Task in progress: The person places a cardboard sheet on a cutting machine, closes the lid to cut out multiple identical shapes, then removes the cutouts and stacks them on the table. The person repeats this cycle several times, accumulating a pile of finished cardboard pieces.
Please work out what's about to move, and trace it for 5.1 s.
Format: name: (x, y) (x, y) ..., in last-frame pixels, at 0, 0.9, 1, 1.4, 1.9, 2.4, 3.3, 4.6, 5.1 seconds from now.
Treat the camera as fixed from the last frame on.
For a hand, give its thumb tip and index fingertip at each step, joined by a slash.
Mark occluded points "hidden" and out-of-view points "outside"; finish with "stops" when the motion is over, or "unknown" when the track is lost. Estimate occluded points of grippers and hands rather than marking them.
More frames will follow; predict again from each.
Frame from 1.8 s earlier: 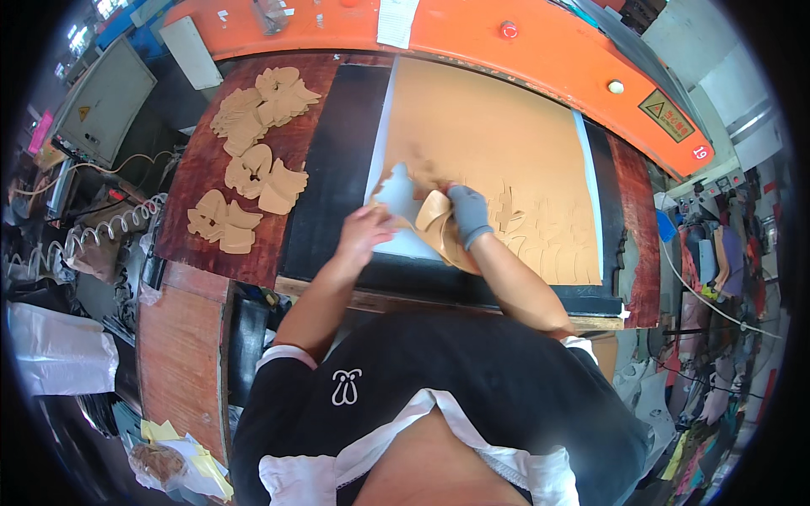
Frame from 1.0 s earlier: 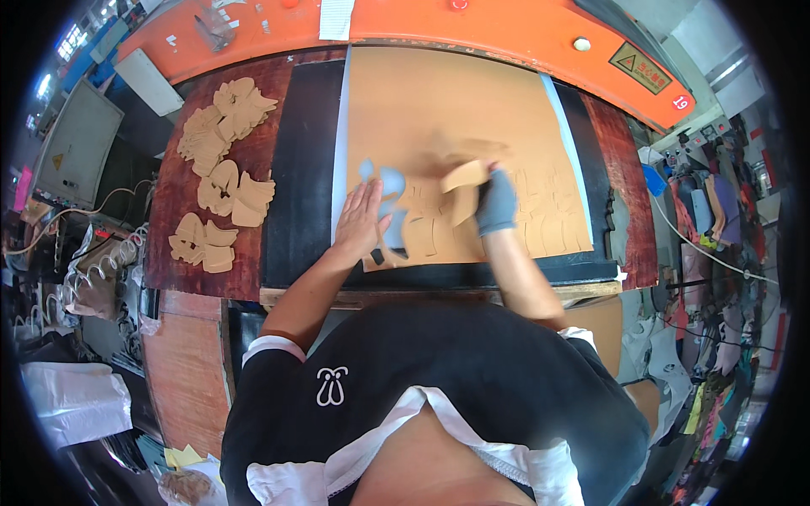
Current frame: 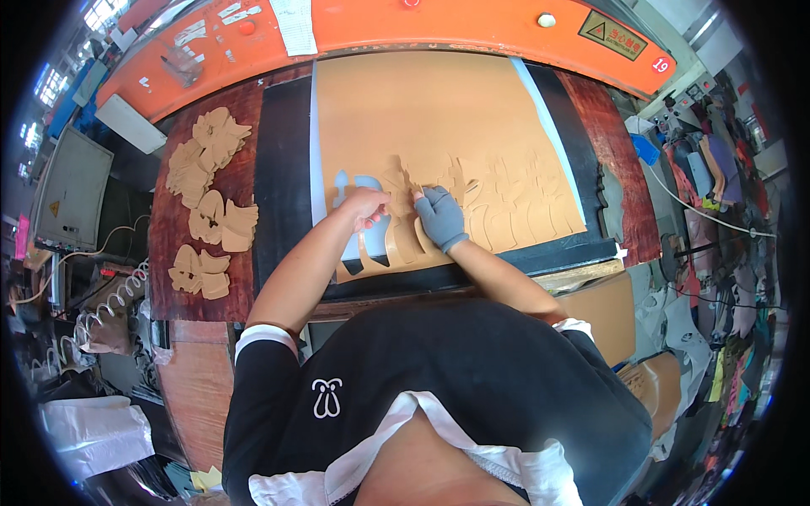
bunch of tan cutouts: (410, 202) (427, 183) (442, 180) (532, 167) (461, 185) (453, 183) (620, 169) (501, 182) (500, 182)
left hand: (388, 199)/(386, 202) (394, 199)/(383, 171) (392, 199)/(381, 171) (409, 198)/(407, 175) (446, 182)/(443, 185) (450, 181)/(452, 183) (424, 184)/(418, 160) (489, 181)/(489, 181) (473, 157)/(457, 133)
right hand: (416, 197)/(417, 204) (433, 177)/(425, 185) (458, 172)/(448, 179) (534, 170)/(527, 168) (461, 193)/(466, 187) (450, 192)/(460, 190) (625, 179)/(620, 169) (501, 188)/(505, 182) (498, 182)/(501, 180)

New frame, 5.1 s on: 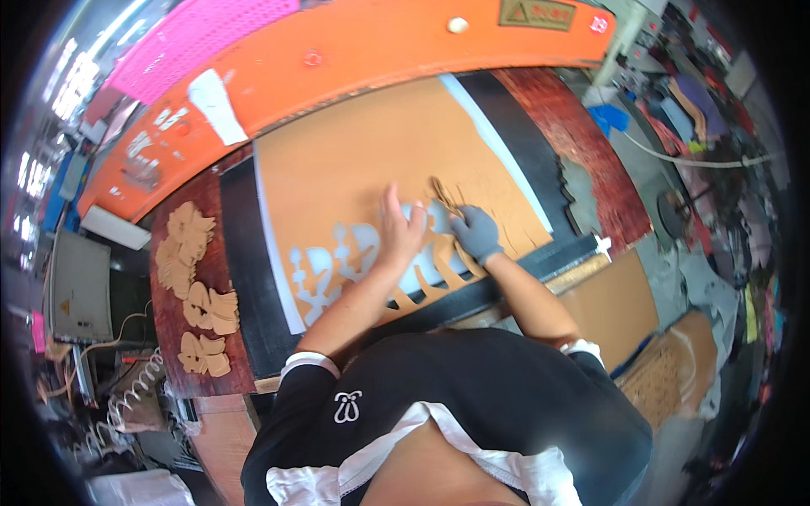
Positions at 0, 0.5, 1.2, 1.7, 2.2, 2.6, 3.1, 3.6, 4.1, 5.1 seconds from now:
bunch of tan cutouts: (453, 215) (566, 193) (497, 199) (485, 201) (486, 198) (560, 178) (551, 186) (553, 167) (538, 132) (567, 66)
left hand: (414, 202)/(393, 182) (415, 222)/(405, 199) (465, 199)/(465, 204) (476, 193)/(478, 195) (471, 192)/(460, 175) (453, 210)/(441, 189) (455, 203)/(445, 183) (499, 208)/(480, 174) (500, 212)/(484, 175) (522, 242)/(526, 210)
right hand: (450, 217)/(455, 212) (584, 187)/(570, 180) (498, 198)/(502, 194) (478, 208)/(491, 203) (487, 199)/(491, 200) (575, 171)/(566, 168) (558, 171)/(552, 173) (563, 150)/(554, 148) (542, 108)/(534, 113) (574, 44)/(566, 47)

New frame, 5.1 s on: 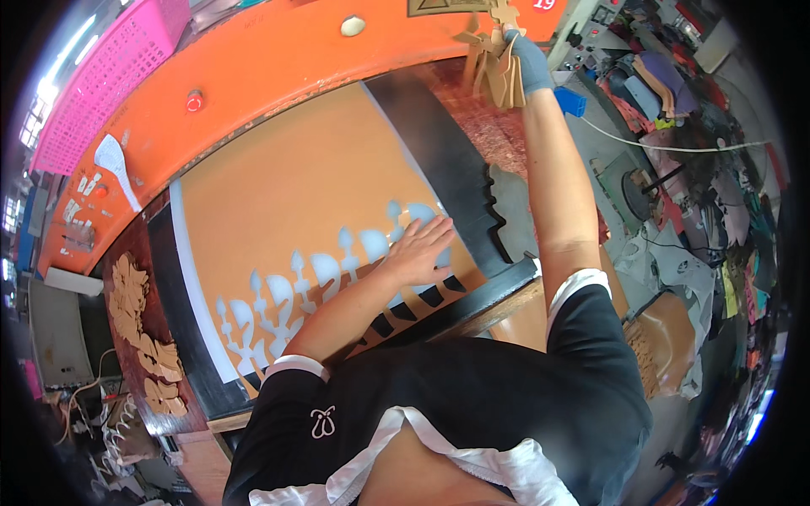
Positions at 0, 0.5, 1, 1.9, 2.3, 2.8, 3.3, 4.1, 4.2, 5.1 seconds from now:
large tan sheet: (306, 209) (306, 209) (306, 209) (306, 209) (306, 209) (306, 209) (306, 209) (303, 243) (307, 256) (293, 243)
bunch of tan cutouts: (496, 57) (493, 193) (369, 303) (198, 384) (172, 390) hidden hidden hidden hidden hidden
left hand: (445, 271)/(450, 233) (443, 238)/(444, 223) (359, 283)/(374, 258) (199, 396)/(201, 379) (172, 403)/(173, 394) (209, 398)/(195, 387) (260, 317)/(243, 292) (243, 392)/(245, 388) (255, 407)/(254, 400) (349, 403)/(353, 391)
right hand: (504, 28)/(496, 32) (505, 168)/(492, 166) (388, 316)/(383, 274) (191, 370)/(192, 361) (165, 384)/(161, 366) (197, 366)/(187, 349) (442, 251)/(465, 238) (491, 291)/(487, 294) (493, 304)/(492, 306) (429, 349)/(427, 354)

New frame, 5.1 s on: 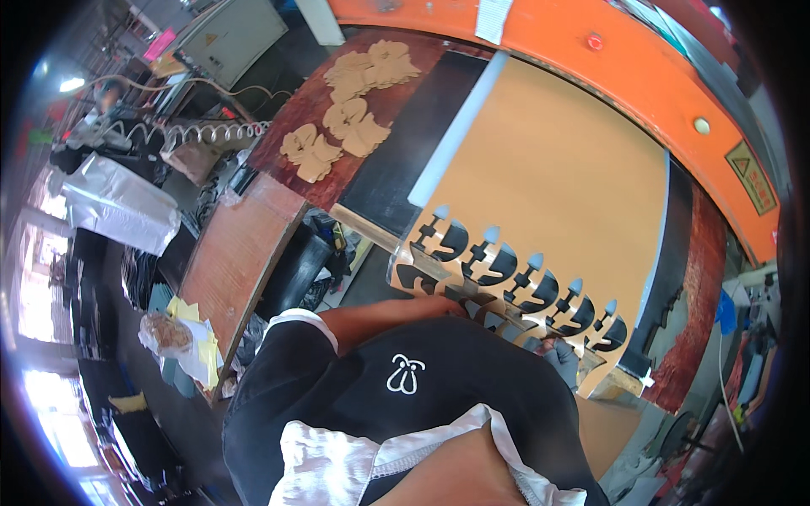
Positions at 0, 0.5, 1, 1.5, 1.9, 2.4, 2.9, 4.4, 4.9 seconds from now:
stack of tan cutouts: (310, 152) (310, 152) (317, 159) (314, 170) (305, 156) (365, 133) (351, 124) (365, 131) (343, 153)
left hand: (456, 317)/(468, 313) (303, 163)/(301, 157) (323, 150)/(325, 131) (313, 164)/(318, 153) (303, 150)/(316, 139) (357, 109)/(355, 98) (351, 153)/(358, 152) (359, 116)/(360, 113) (323, 155)/(331, 154)
right hand: (545, 347)/(540, 348) (536, 301)/(531, 308) (322, 159)/(343, 142) (323, 175)/(343, 160) (315, 173)/(325, 168) (374, 136)/(388, 135) (364, 118)/(375, 121) (372, 135)/(390, 132) (353, 157)/(377, 152)

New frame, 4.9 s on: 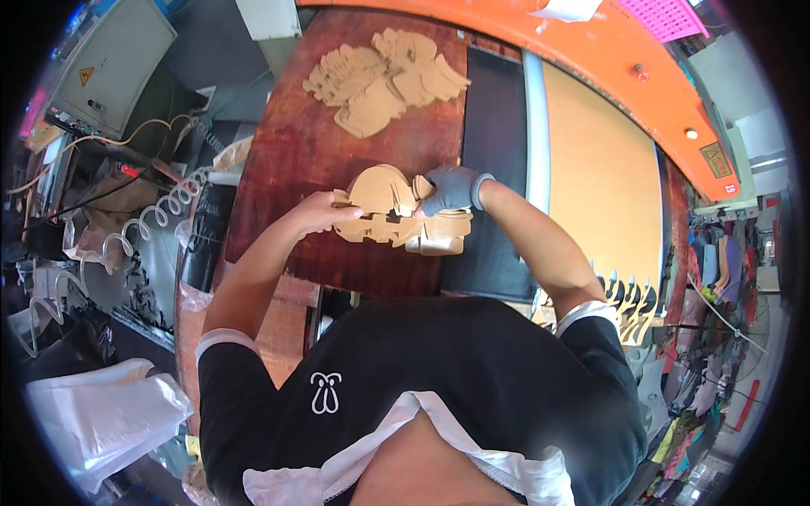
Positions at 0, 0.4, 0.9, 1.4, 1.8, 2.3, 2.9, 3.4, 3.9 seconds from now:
stack of tan cutouts: (400, 213) (397, 233) (386, 238) (385, 243) (385, 244) (391, 244) (381, 239) (379, 250) (375, 282)
left hand: (359, 217)/(352, 207) (380, 254)/(394, 220) (368, 278)/(353, 256) (360, 262)/(350, 260) (362, 265)/(368, 256) (388, 239)/(393, 201) (373, 196)/(370, 167) (377, 243)/(371, 230) (360, 309)/(365, 256)
right hand: (423, 218)/(430, 195) (416, 262)/(430, 230) (408, 282)/(421, 249) (409, 278)/(419, 253) (410, 286)/(419, 255) (406, 285)/(416, 251) (404, 277)/(413, 253) (405, 278)/(412, 240) (407, 279)/(403, 244)

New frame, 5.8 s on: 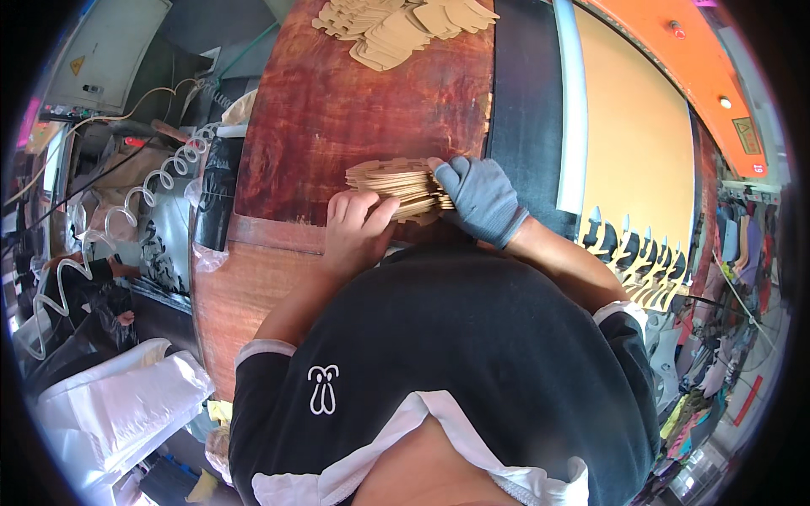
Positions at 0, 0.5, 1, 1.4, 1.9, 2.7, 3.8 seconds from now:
stack of tan cutouts: (405, 190) (410, 188) (409, 189) (405, 185) (410, 184) (431, 176) (422, 160)
left hand: (384, 220)/(390, 192) (393, 213)/(389, 157) (399, 208)/(383, 141) (370, 171)/(357, 129) (394, 155)/(393, 133) (421, 174)/(416, 148) (403, 186)/(406, 181)
right hand: (448, 188)/(434, 160) (447, 206)/(440, 158) (426, 215)/(425, 147) (414, 206)/(408, 145) (414, 202)/(414, 146) (432, 131)/(430, 129) (445, 230)/(436, 192)

